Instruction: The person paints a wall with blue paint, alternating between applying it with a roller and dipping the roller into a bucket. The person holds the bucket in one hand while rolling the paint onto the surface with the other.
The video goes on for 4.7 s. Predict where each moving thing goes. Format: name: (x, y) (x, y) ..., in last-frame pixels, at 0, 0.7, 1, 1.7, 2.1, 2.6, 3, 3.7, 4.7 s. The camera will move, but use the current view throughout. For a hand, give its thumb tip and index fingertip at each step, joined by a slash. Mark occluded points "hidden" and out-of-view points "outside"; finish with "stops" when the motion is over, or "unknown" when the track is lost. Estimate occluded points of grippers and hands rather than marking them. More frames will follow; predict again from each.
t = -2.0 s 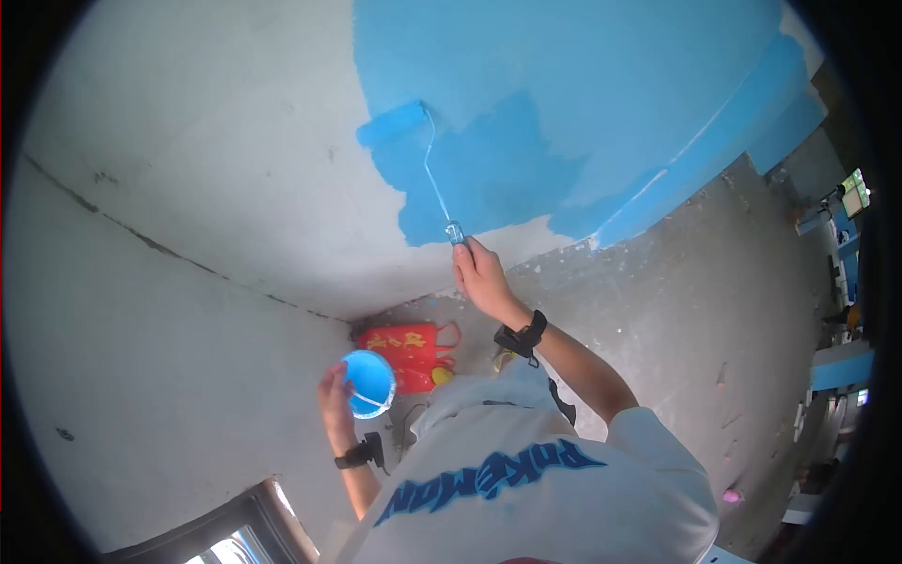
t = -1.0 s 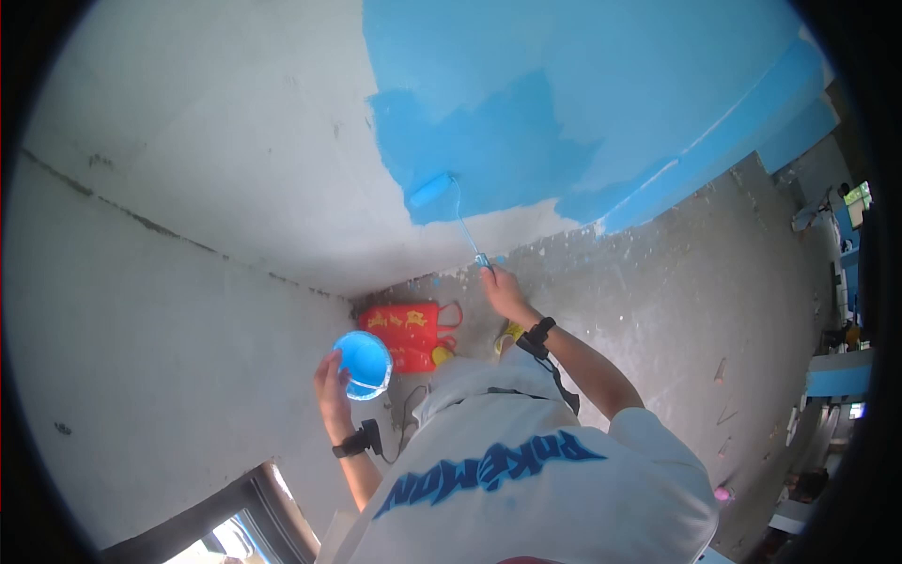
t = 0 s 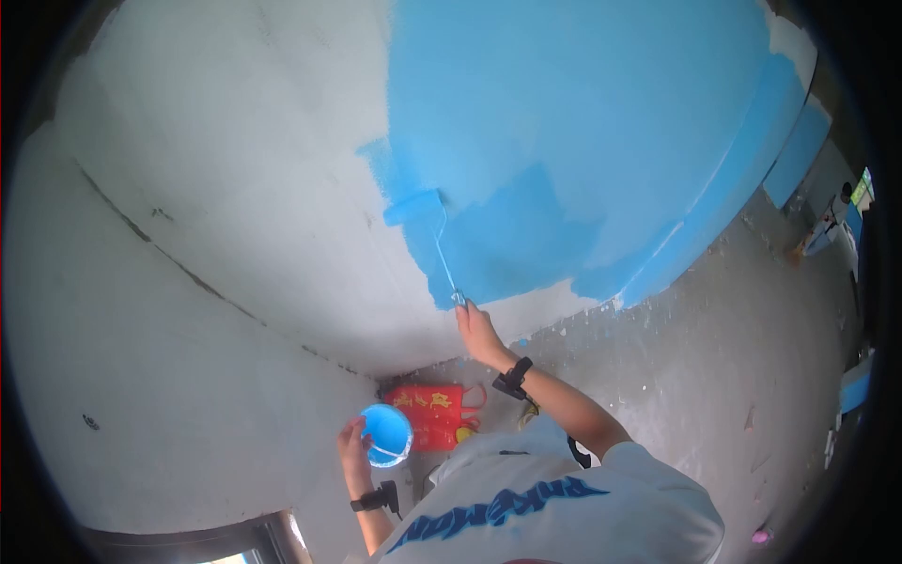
blue paint roller: (438, 243) (420, 220) (386, 101) (429, 207) (428, 143) (445, 16) (460, 159) outside (406, 69)
right hand: (461, 308)/(462, 312) (441, 298)/(443, 305) (410, 203)/(413, 227) (449, 288)/(450, 300) (446, 242)/(444, 269) (471, 116)/(472, 154) (478, 243)/(479, 260) (469, 80)/(453, 120) (428, 173)/(434, 198)

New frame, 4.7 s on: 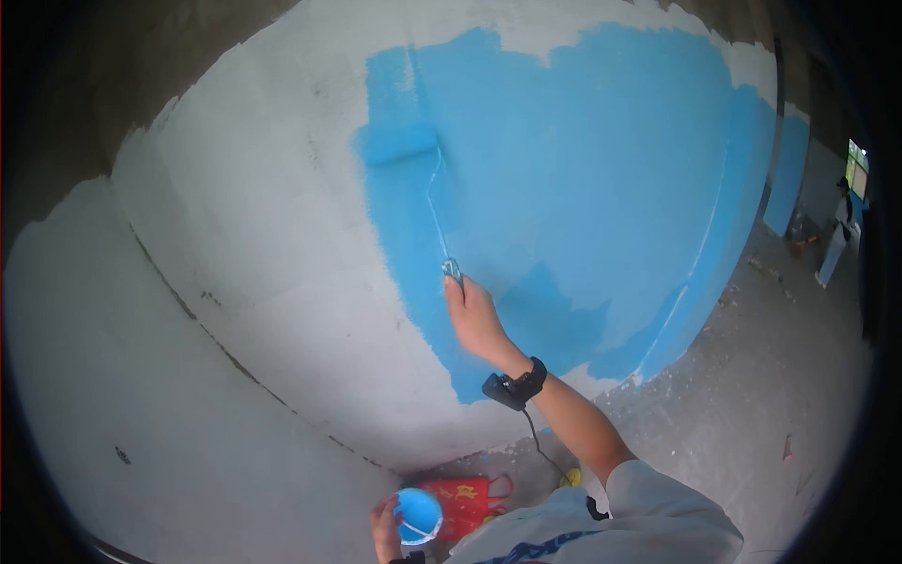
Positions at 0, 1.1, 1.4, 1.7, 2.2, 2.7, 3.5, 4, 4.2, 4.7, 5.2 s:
blue paint roller: (428, 193) (422, 276) (403, 184) (377, 114) (420, 272) (423, 296) (422, 324) (441, 363) (428, 329) (447, 335) (461, 375)
left hand: (394, 500)/(399, 497) (397, 506)/(400, 502) (392, 511)/(395, 508) stops
right hand: (450, 278)/(455, 298) (440, 351)/(444, 362) (417, 268)/(426, 293) (396, 201)/(409, 237) (438, 347)/(446, 353) (440, 366)/(444, 374) (432, 380)/(435, 384) (447, 414)/(450, 418) (434, 384)/(435, 389) (460, 386)/(465, 390) (476, 419)/(479, 421)

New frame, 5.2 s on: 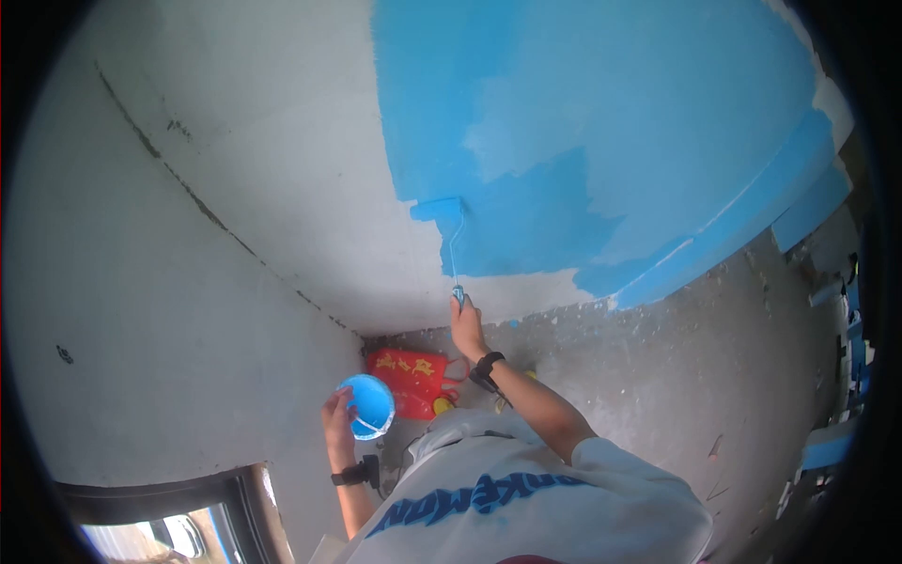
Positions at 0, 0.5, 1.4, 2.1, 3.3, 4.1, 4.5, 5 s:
blue paint roller: (451, 244) (430, 179) (447, 219) (452, 282) (450, 275) (453, 264) (436, 237) (452, 273)
small bucket of blue paint: (365, 406) (368, 407) (361, 404) (363, 401) (357, 382) (359, 354) (380, 351) (385, 351)
left hand: (348, 393)/(353, 390) (347, 392)/(352, 389) (339, 392)/(339, 395) (341, 388)/(343, 389) (298, 417)/(325, 393) (324, 526)/(333, 462) (353, 491)/(351, 469) (296, 481)/(343, 445)
right hand: (457, 297)/(459, 301) (431, 246)/(433, 247) (434, 272)/(430, 288) (453, 326)/(453, 332) (456, 323)/(458, 328) (457, 316)/(460, 322) (443, 293)/(446, 304) (461, 323)/(465, 329)

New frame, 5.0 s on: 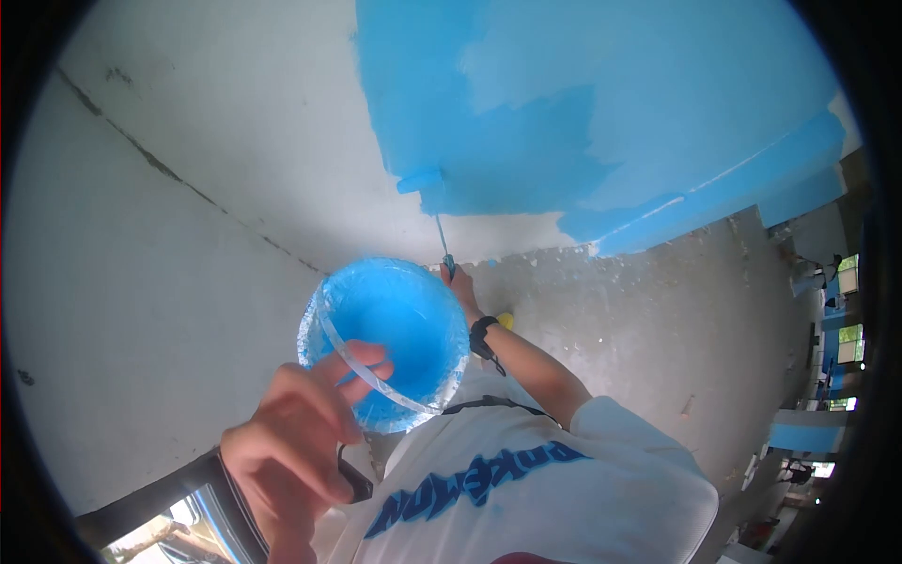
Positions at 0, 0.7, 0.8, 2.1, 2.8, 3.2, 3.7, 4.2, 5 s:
blue paint roller: (435, 209) (482, 224) (488, 224) (470, 302) (495, 298) (504, 304) (498, 298) (483, 288) (440, 207)
small bucket of blue paint: (383, 343) (329, 342) (331, 338) (470, 294) (496, 290) (478, 272) (466, 269) (440, 276) (398, 314)
left hand: outside/(334, 496) outside/(369, 462) outside/(373, 456) (444, 279)/(448, 301) (474, 266)/(477, 290) (451, 242)/(464, 264) (425, 236)/(441, 261) (389, 244)/(409, 265) (345, 295)/(369, 311)
right hand: (445, 266)/(449, 272) (505, 287)/(510, 297) (510, 286)/(515, 298) (496, 314)/(501, 318) (518, 311)/(535, 326) (566, 334)/(573, 323) (571, 325)/(571, 317) (556, 318)/(559, 309) (480, 234)/(491, 228)

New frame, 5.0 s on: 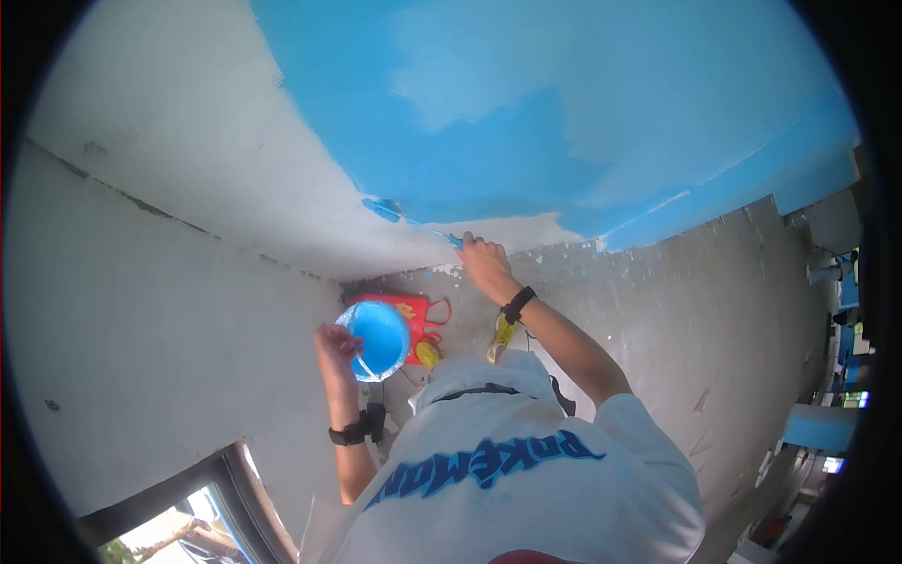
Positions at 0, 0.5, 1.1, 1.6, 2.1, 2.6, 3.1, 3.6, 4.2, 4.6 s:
blue paint roller: (419, 226) (462, 224) (387, 232) (396, 243) (387, 234) (388, 240) (391, 244) (416, 217) (422, 242) (417, 235)
small bucket of blue paint: (372, 340) (365, 342) (336, 365) (327, 377) (329, 383) (331, 374) (325, 388) (326, 373) (320, 384) (324, 381)
left hand: (322, 324)/(345, 338) (312, 335)/(334, 347) (293, 359)/(312, 366) (288, 372)/(309, 381) (288, 375)/(307, 383) (282, 375)/(301, 382) (280, 378)/(301, 386) (281, 361)/(299, 369) (272, 381)/(294, 388) (279, 377)/(299, 384)
right hand: (461, 252)/(472, 244) (499, 268)/(512, 269) (411, 258)/(414, 278) (404, 258)/(404, 266) (411, 246)/(412, 260) (402, 253)/(403, 265) (408, 254)/(409, 264) (466, 242)/(460, 266) (432, 248)/(435, 255) (428, 242)/(430, 248)

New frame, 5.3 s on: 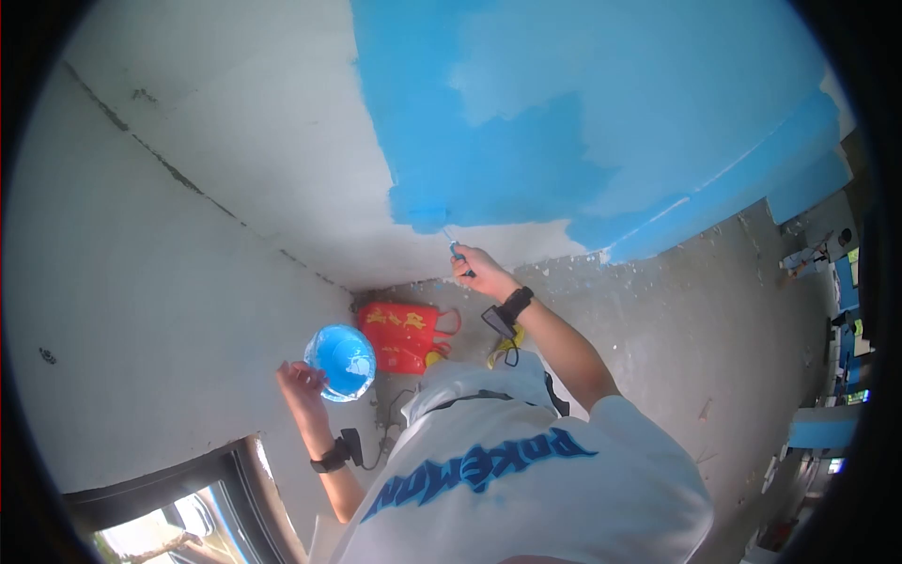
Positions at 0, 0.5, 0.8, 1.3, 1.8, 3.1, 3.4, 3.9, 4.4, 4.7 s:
blue paint roller: (444, 233) (425, 238) (438, 212) (429, 228) (402, 236) (435, 236) (435, 259) (455, 236) (451, 249) (444, 265)
left hand: (283, 365)/(307, 373) (275, 366)/(300, 374) (283, 364)/(306, 374) (285, 368)/(307, 375) (288, 373)/(310, 380) (278, 373)/(302, 378) (272, 375)/(298, 379) (264, 371)/(292, 372) (271, 380)/(295, 383) (268, 379)/(292, 381)
right hand: (456, 247)/(456, 257) (435, 247)/(437, 252) (462, 226)/(461, 240) (470, 262)/(470, 286) (414, 250)/(415, 262) (452, 262)/(452, 276) (439, 272)/(439, 280) (473, 251)/(472, 261) (470, 266)/(470, 279) (450, 275)/(450, 282)

